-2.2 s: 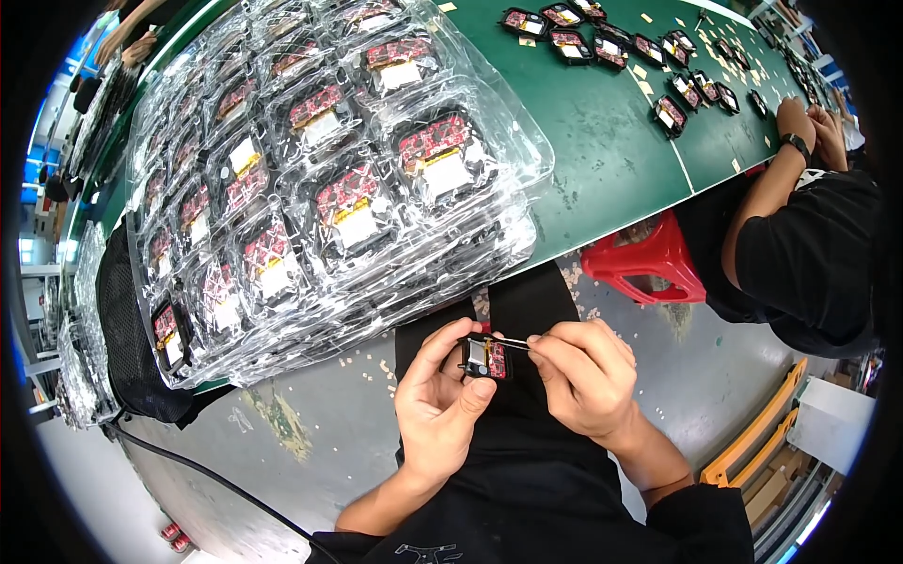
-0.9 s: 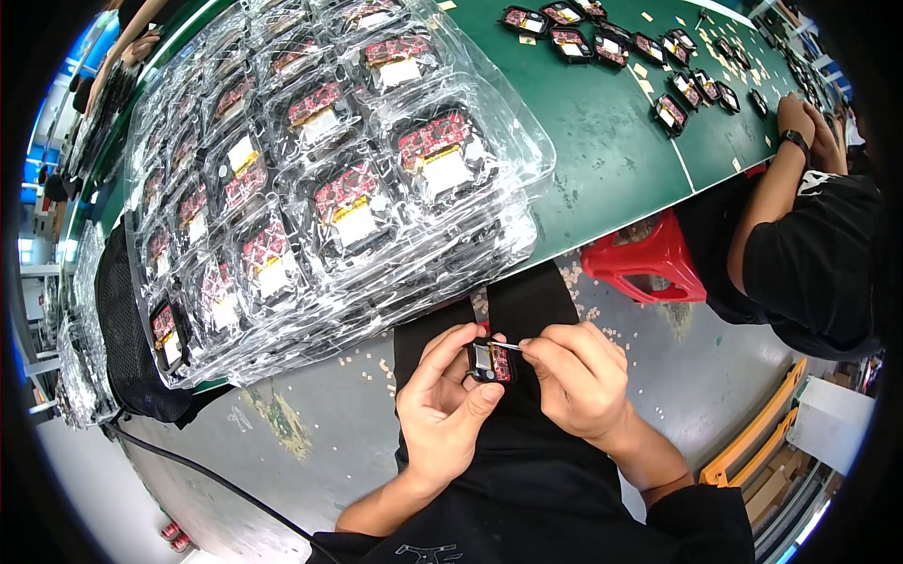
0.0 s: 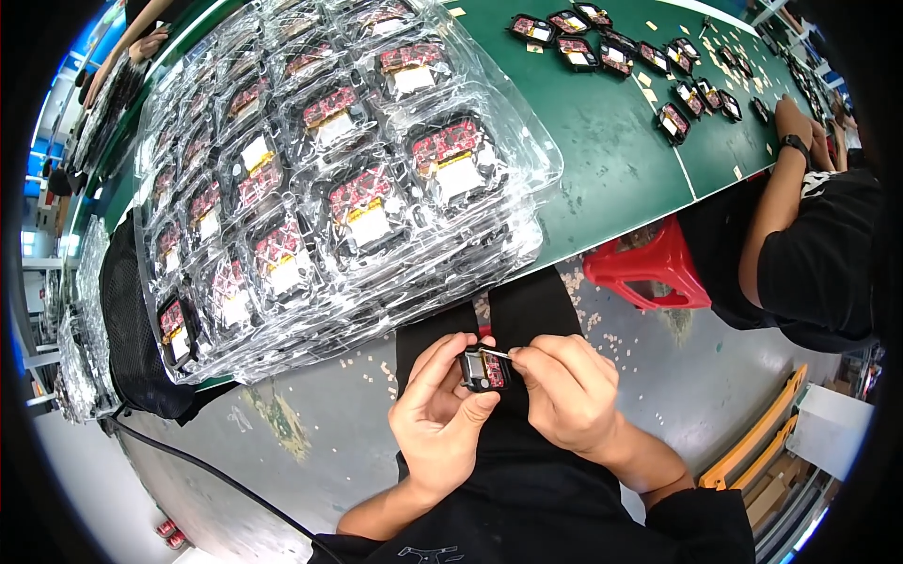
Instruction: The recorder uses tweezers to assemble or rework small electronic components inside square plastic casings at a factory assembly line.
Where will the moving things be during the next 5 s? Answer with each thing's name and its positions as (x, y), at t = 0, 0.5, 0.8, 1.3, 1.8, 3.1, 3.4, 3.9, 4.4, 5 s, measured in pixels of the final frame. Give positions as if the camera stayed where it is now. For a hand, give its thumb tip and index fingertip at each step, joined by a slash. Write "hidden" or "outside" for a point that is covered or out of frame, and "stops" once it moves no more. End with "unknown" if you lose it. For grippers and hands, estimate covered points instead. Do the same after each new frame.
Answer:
metal tweezers: (499, 354) (531, 378) (538, 368) (593, 222) (673, 154) (522, 354) (523, 353) (524, 355) (531, 373) (549, 356)
black square casing with red circuit board: (484, 369) (301, 484) (217, 318) (220, 301) stops
black square casing with red circuit board: (673, 123) (673, 123) (673, 123) (673, 123) (673, 149) (486, 372) (489, 371) (489, 373) (477, 409) (288, 301)
left hand: (499, 395)/(462, 334) (406, 492)/(301, 488) (267, 331)/(227, 313) (306, 349)/(242, 309) (494, 454)/(498, 450) (508, 411)/(470, 320) (508, 412)/(474, 326) (511, 415)/(478, 327) (506, 446)/(460, 368) (337, 314)/(273, 283)
right hand: (533, 366)/(522, 348) (533, 376)/(544, 366) (542, 371)/(551, 362) (598, 239)/(610, 219) (658, 160)/(680, 147) (547, 365)/(552, 348) (547, 361)/(547, 347) (544, 362)/(545, 349) (541, 375)/(548, 357) (554, 361)/(561, 343)

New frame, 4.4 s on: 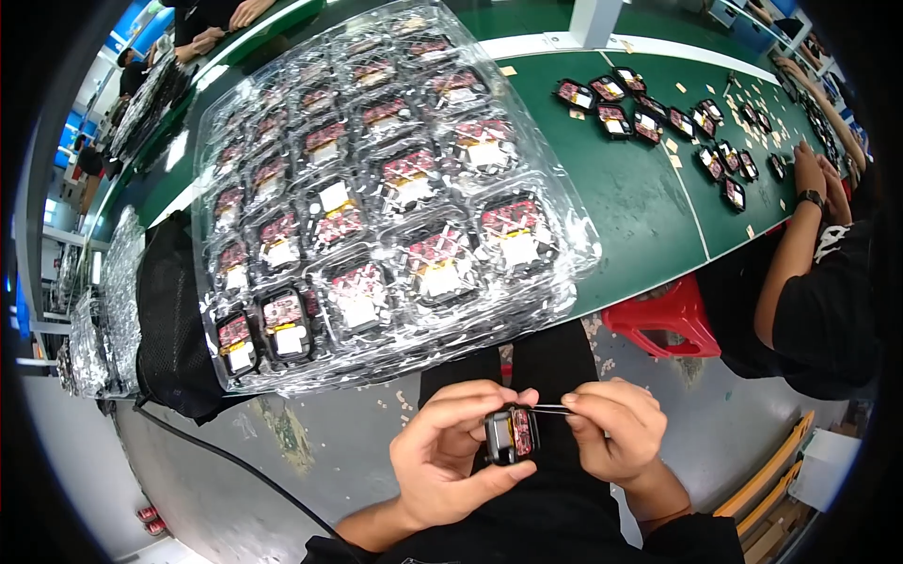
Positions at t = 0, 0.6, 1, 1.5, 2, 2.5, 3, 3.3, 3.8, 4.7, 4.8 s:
metal tweezers: (553, 409) (569, 396) (561, 393) (566, 389) (630, 213) (618, 197) (598, 394) (568, 396) (545, 388) (538, 398) (564, 402)
black square casing with red circuit board: (511, 434) (361, 334) (349, 333) (363, 331) (352, 298) stops
black square casing with red circuit board: (614, 121) (614, 121) (614, 121) (614, 121) (614, 121) (630, 185) (560, 400) (536, 409) (521, 408) (518, 418) (514, 444)
left hand: (528, 469)/(498, 400) (397, 346)/(351, 316) (394, 345)/(345, 326) (409, 351)/(372, 324) (395, 349)/(360, 308) (539, 455)/(555, 450) (558, 414)/(551, 396) (554, 451)/(507, 371) (529, 446)/(502, 368) (529, 453)/(503, 380) (527, 480)/(495, 413)
right hand: (562, 411)/(570, 396) (573, 400)/(581, 385) (567, 398)/(575, 383) (571, 394)/(580, 380) (634, 239)/(642, 205) (623, 208)/(636, 196) (560, 426)/(563, 411) (563, 410)/(570, 378) (554, 395)/(567, 381) (550, 404)/(561, 388) (561, 404)/(573, 388)

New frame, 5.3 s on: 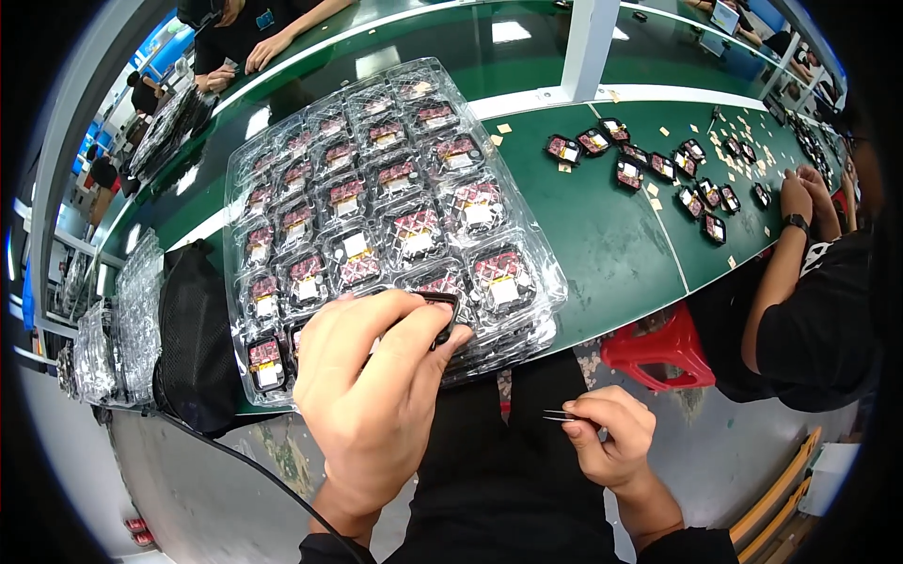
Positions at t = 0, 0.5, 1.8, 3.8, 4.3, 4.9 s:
metal tweezers: (562, 416) (654, 270) (558, 387) (545, 409) (544, 413) (611, 370)
black square casing with red circuit board: (628, 173) (628, 173) (533, 410) (522, 425) (521, 428) (521, 437)
left hand: (448, 336)/(430, 315) (443, 365)/(440, 319) (552, 448)/(530, 375) (534, 458)/(516, 385) (531, 457)/(515, 386) (564, 466)/(512, 430)
right hand: (557, 422)/(570, 408) (648, 262)/(651, 246) (558, 419)/(575, 375) (551, 415)/(564, 402) (572, 412)/(569, 404) (601, 372)/(616, 359)

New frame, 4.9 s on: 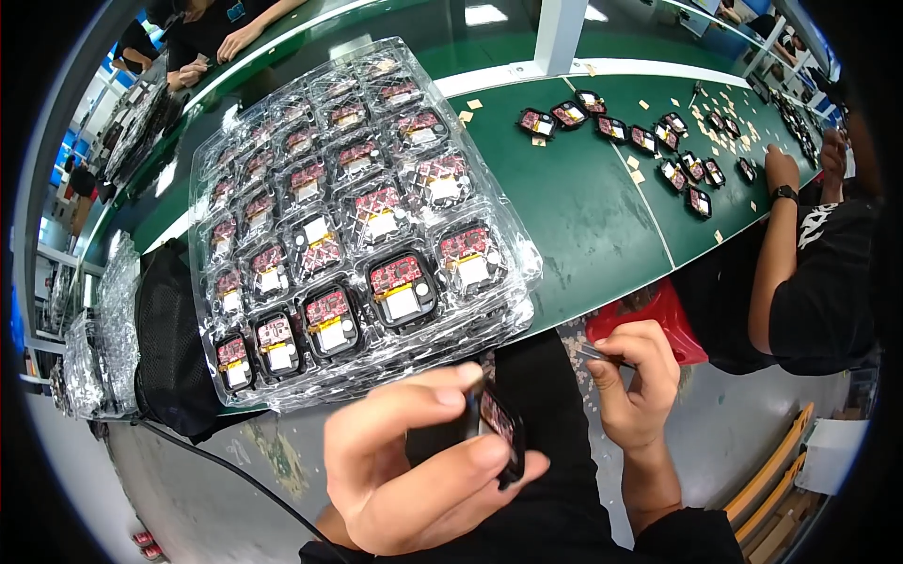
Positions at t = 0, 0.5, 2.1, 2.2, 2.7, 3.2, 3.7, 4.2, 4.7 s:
metal tweezers: (595, 352) (586, 351) (643, 265) (631, 300) (572, 405) (541, 399) (538, 397) stops
black square casing with red circuit board: (498, 430) (469, 251) stops
black square casing with red circuit board: (698, 202) (698, 202) (635, 247) (607, 283) (522, 411) (514, 413) stops
left hand: (548, 458)/(485, 425) (499, 309)/(487, 263) (529, 435)/(540, 429) (543, 435)/(532, 408) (519, 452)/(520, 368) (520, 460)/(502, 383) (522, 457)/(504, 382) (521, 449)/(502, 378) (517, 449)/(497, 377)
right hand: (584, 355)/(600, 341) (587, 357)/(601, 343) (623, 262)/(643, 251) (596, 317)/(624, 291) (544, 446)/(564, 381) (543, 407)/(553, 387) (547, 404)/(556, 393) (545, 402)/(550, 385) (552, 400)/(548, 389)

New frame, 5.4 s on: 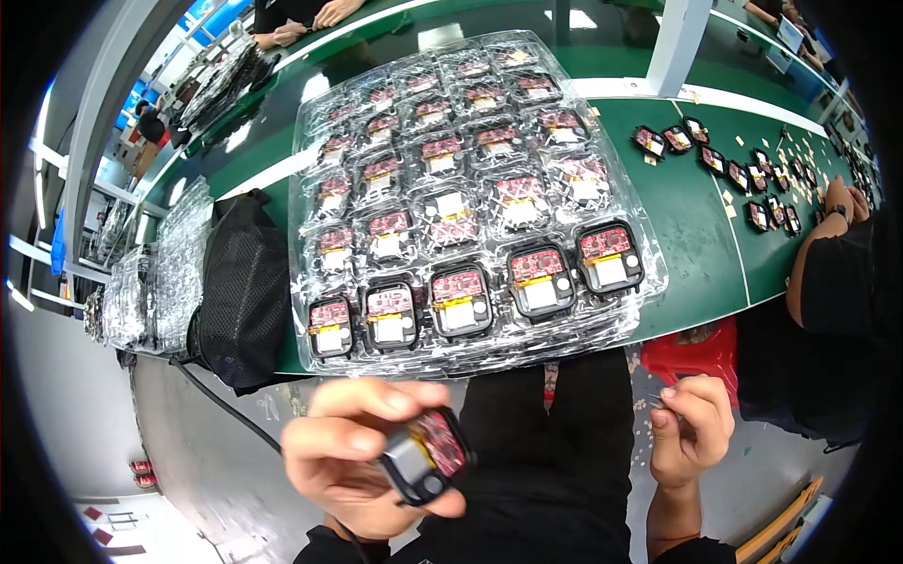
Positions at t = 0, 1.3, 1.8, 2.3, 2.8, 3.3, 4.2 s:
metal tweezers: (660, 405) (642, 194) (682, 270) (661, 447) (595, 416) (586, 408) (590, 407)
black square casing with red circuit board: (426, 455) (318, 253) stops
black square casing with red circuit board: (649, 141) (647, 138) (671, 246) (609, 430) (572, 414) stops
left hand: (476, 520)/(361, 438) (372, 322)/(322, 267) (489, 467)/(455, 421) (578, 431)/(614, 403) (557, 445)/(567, 380) (565, 452)/(567, 384) (571, 451)/(571, 387)
right hand: (646, 407)/(663, 393) (626, 204)/(650, 158) (661, 269)/(686, 253) (599, 465)/(630, 413) (606, 427)/(609, 403) (608, 418)/(606, 403) (604, 415)/(606, 403)

